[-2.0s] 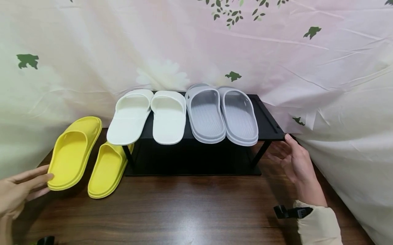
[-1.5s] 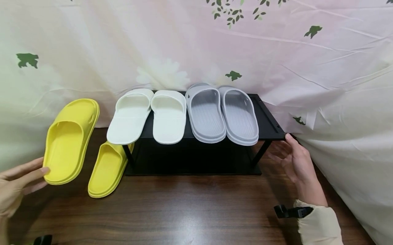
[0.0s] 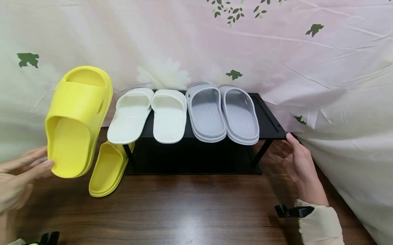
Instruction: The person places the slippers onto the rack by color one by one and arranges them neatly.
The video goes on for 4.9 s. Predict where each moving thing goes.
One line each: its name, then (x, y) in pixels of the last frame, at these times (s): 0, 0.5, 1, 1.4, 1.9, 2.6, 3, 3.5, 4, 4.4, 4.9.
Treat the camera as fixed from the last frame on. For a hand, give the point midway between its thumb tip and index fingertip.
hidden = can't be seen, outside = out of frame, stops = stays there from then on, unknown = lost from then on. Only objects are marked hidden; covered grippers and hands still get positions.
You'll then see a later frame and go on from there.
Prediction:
yellow slipper: (79, 120) (90, 123) (107, 130) (118, 139) (130, 150) (142, 160) (148, 164) (155, 169) (161, 174) (161, 177) (159, 173)
left hand: (45, 154) (55, 159) (68, 165) (78, 169) (89, 177) (98, 179) (104, 181) (113, 183) (119, 186) (121, 188) (123, 185)

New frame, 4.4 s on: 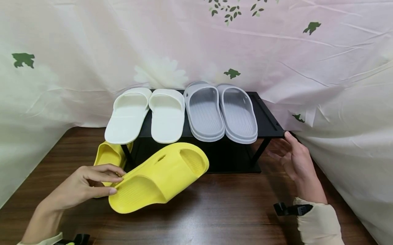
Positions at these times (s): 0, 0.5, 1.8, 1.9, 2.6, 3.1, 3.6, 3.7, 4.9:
yellow slipper: (160, 177) (157, 173) (150, 165) (149, 164) (145, 158) stops
left hand: (119, 188) (121, 185) (126, 174) (127, 173) (129, 167) stops

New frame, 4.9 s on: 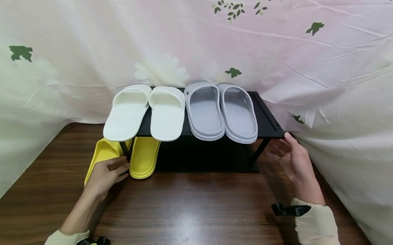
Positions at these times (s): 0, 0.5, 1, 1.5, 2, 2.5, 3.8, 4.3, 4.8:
yellow slipper: (106, 155) (106, 155) (106, 155) (106, 155) (106, 155) (106, 155) (102, 160) (100, 149) (93, 139)
left hand: (128, 162) (114, 155) (103, 154) (93, 158) (90, 163) (90, 172) (89, 171) (85, 165) (75, 157)

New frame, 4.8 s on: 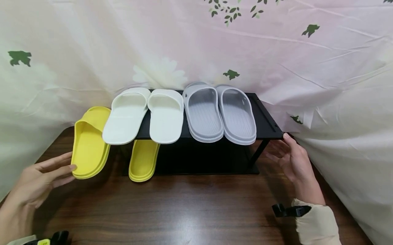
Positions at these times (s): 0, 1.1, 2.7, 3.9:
yellow slipper: (92, 142) (79, 126) hidden (126, 124)
left hand: (75, 160) (55, 148) unknown

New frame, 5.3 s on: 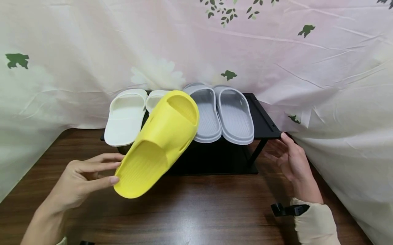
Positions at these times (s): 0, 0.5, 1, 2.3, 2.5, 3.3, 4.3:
yellow slipper: (157, 143) (168, 152) (176, 163) (180, 178) (181, 180) (173, 171) (168, 163)
left hand: (119, 176) (128, 181) (136, 187) (142, 194) (143, 195) (148, 183) (151, 172)

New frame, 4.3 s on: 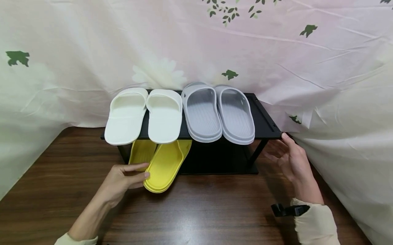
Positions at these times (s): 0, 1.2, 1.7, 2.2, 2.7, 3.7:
yellow slipper: (168, 162) (175, 156) (176, 157) stops
left hand: (151, 171) (161, 163) (165, 168) (166, 171) (167, 171) (159, 168)

